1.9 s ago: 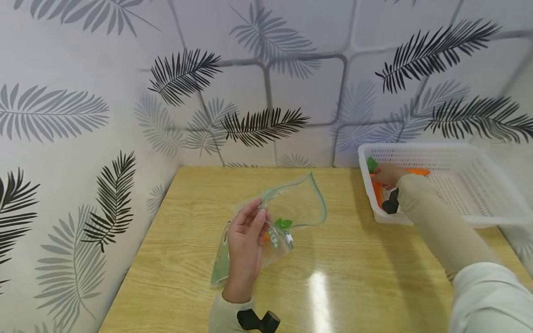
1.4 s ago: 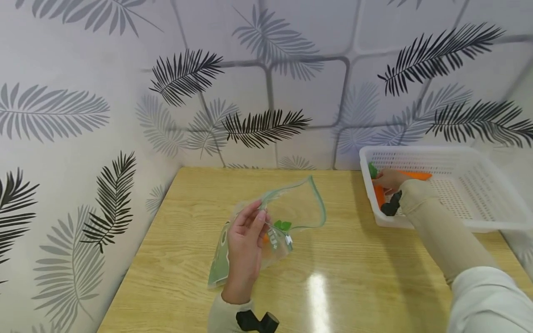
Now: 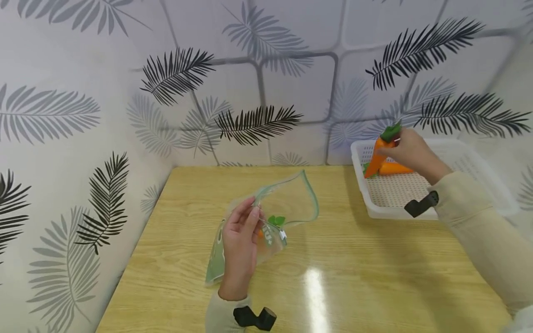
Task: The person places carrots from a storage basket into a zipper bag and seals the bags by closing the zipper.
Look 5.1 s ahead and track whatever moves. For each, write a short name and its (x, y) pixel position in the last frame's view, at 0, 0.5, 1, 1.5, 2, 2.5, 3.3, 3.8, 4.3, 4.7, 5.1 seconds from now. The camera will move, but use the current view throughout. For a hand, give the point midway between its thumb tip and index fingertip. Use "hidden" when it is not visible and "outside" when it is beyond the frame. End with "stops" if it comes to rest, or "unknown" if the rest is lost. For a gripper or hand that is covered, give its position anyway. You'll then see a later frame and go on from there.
orange carrot with green leaves: (378, 156) (366, 142) (349, 152) (336, 160) (326, 165) (318, 172) (308, 184) (302, 184) (299, 184) (298, 185) (297, 188)
right hand: (372, 148) (365, 138) (353, 147) (339, 156) (329, 161) (322, 167) (310, 177) (307, 178) (305, 178) stops

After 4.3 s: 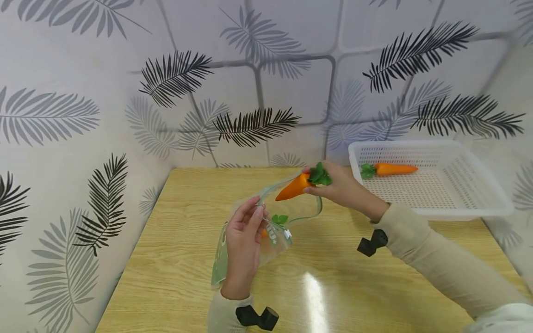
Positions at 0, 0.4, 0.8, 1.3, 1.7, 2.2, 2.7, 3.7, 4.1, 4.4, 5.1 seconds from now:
orange carrot with green leaves: (297, 186) (296, 187) (295, 189) (275, 220) (269, 223) stops
orange carrot with green leaves: (391, 169) (391, 169) (391, 169) (391, 169) (391, 169) (391, 169) (391, 169) (391, 169) (391, 169) (383, 163) (386, 163)
right hand: (303, 179) (301, 181) (300, 183) (302, 180) (311, 179) (320, 176) (339, 161) (372, 150) (370, 159) (369, 164) (368, 171)

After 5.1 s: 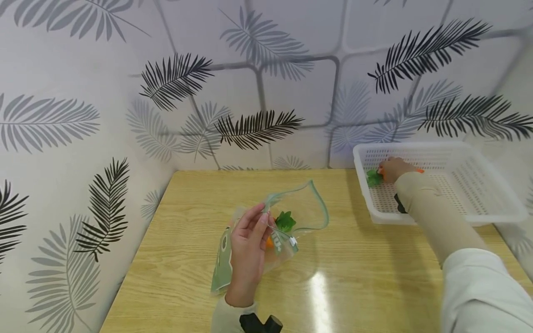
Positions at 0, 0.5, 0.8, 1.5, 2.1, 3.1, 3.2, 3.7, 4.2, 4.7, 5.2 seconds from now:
orange carrot with green leaves: (394, 172) (394, 175) (391, 171) (396, 165) (377, 161) (338, 209) (335, 209) (318, 209) (309, 211) (298, 215) (296, 215)
right hand: (374, 173) (378, 179) (381, 174) (383, 158) (371, 148) (338, 175) (335, 177) (322, 183) (315, 186) (309, 187) (306, 190)

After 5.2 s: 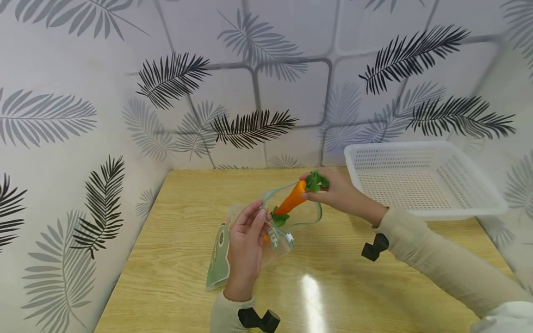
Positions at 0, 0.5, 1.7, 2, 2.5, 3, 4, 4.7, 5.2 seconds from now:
clear zipper bag with green seal: (270, 232) (269, 232) (269, 232) (273, 228) (280, 220) (283, 213) (290, 207) (297, 206) (299, 205)
orange carrot with green leaves: (269, 230) (269, 231) (267, 231) (266, 231) (266, 229) (278, 220) (290, 230) stops
orange carrot with green leaves: (296, 196) (295, 202) (298, 218) (302, 219) (303, 224) (296, 213) (310, 223) (318, 229) (318, 227)
left hand: (265, 204) (264, 204) (263, 201) (261, 197) (259, 188) (251, 179) (240, 194) (240, 183) (244, 180)
right hand: (300, 186) (299, 188) (309, 182) (310, 184) (313, 185) (327, 168) (347, 155) (359, 157) (361, 156)

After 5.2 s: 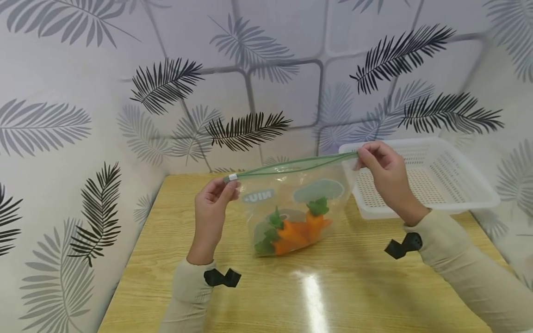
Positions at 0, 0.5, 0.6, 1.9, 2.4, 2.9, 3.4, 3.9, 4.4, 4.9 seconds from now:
clear zipper bag with green seal: (294, 204) (299, 206) (301, 207) (308, 214) (309, 213) (305, 210) (299, 206) (295, 204) (292, 203) (293, 195)
orange carrot with green leaves: (288, 233) (289, 233) (289, 232) (293, 232) (295, 230) (296, 228) (297, 226) (296, 225) stops
orange carrot with green leaves: (314, 226) (322, 224) (324, 224) (328, 228) (331, 228) (328, 227) (326, 223) stops
left hand: (239, 182) (248, 181) (251, 181) (267, 185) (266, 185) (258, 182) (249, 179) (240, 178) (240, 174) (238, 163)
right hand: (353, 154) (325, 151) (311, 157) (269, 182) (279, 181) (297, 176) (325, 169) (351, 166) (352, 168) (350, 157)

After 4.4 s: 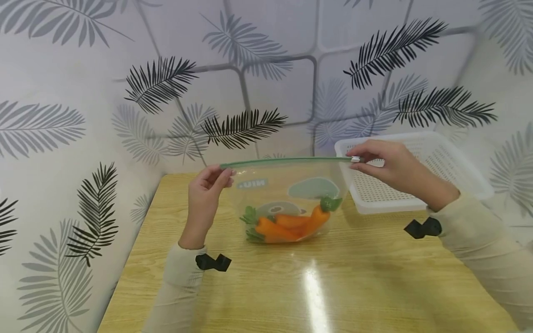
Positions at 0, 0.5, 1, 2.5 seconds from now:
clear zipper bag with green seal: (287, 200) (288, 192) (290, 171) hidden
orange carrot with green leaves: (288, 221) (290, 218) (295, 197) hidden
orange carrot with green leaves: (316, 219) (318, 217) (321, 194) hidden
left hand: (235, 171) (233, 160) (235, 139) unknown
right hand: (346, 163) (343, 153) (338, 129) unknown

